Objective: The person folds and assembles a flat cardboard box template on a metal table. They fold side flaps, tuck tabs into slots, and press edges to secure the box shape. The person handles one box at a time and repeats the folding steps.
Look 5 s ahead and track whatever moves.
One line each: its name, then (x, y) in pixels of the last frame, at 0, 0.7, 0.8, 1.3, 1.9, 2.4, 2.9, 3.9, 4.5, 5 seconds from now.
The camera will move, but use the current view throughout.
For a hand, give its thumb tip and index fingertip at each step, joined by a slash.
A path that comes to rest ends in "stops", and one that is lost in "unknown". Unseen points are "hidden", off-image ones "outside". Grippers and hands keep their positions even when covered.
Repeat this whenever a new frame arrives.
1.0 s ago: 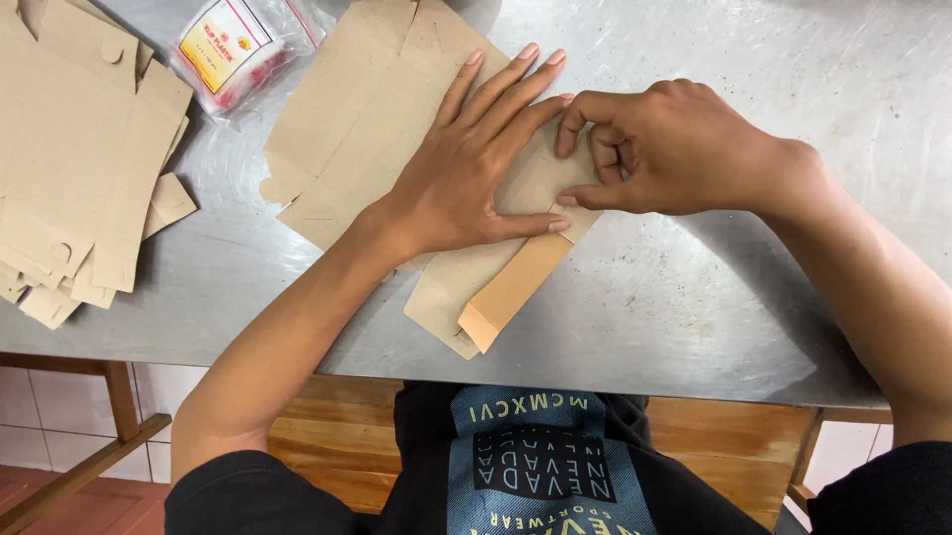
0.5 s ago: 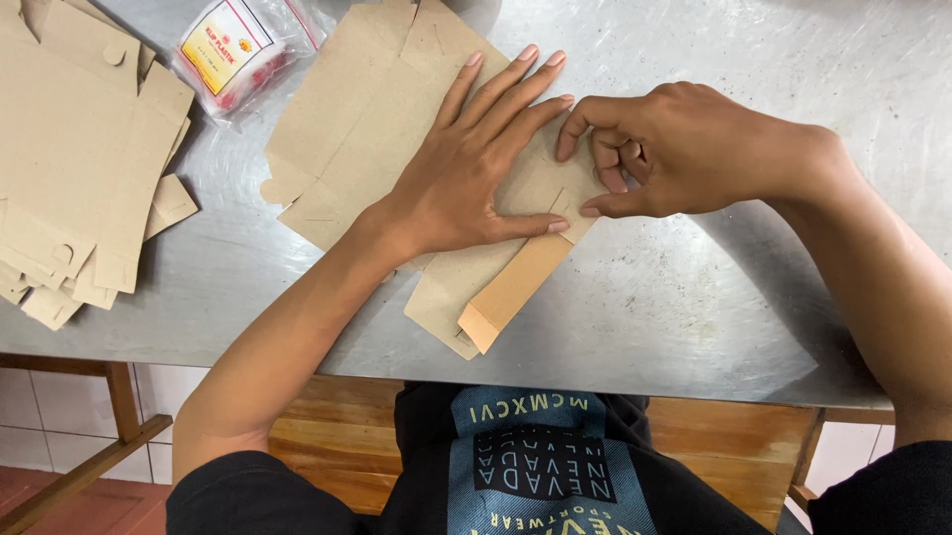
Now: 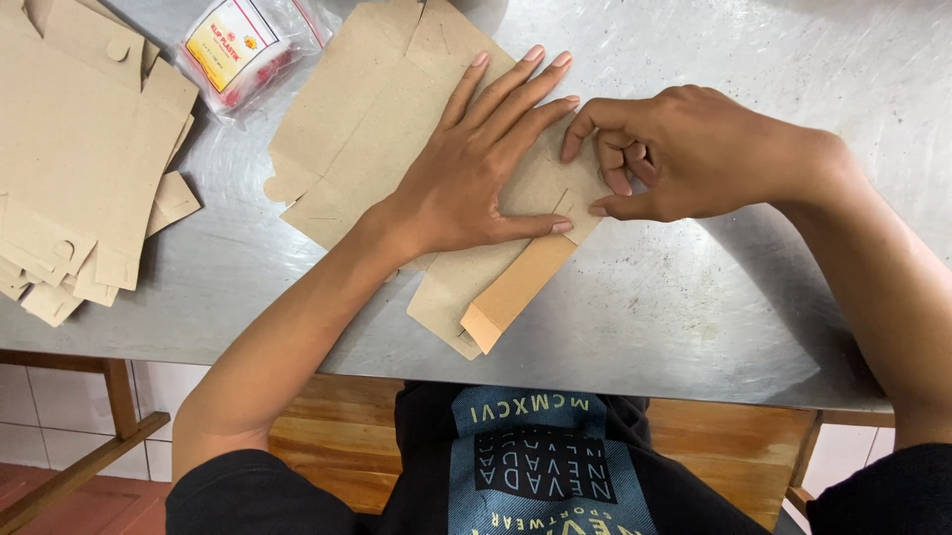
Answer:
flat brown cardboard box template: (427, 160) (427, 166) (433, 166) (458, 197) (470, 209) (467, 201) (468, 197) (472, 201) (487, 205) (489, 205)
left hand: (582, 226)/(578, 99) (583, 227)/(580, 100) (586, 240)/(580, 98) (529, 349)/(472, 290) (512, 356)/(537, 348) (527, 343)/(586, 277) (536, 342)/(594, 271) (530, 353)/(524, 338) (538, 369)/(525, 369) (554, 374)/(535, 370)
right hand: (605, 210)/(574, 163) (567, 219)/(579, 154) (570, 253)/(588, 171) (614, 251)/(609, 201) (644, 208)/(604, 184) (640, 246)/(593, 186) (632, 226)/(589, 181) (665, 236)/(627, 236) (660, 152)/(649, 143) (657, 149)/(652, 147)

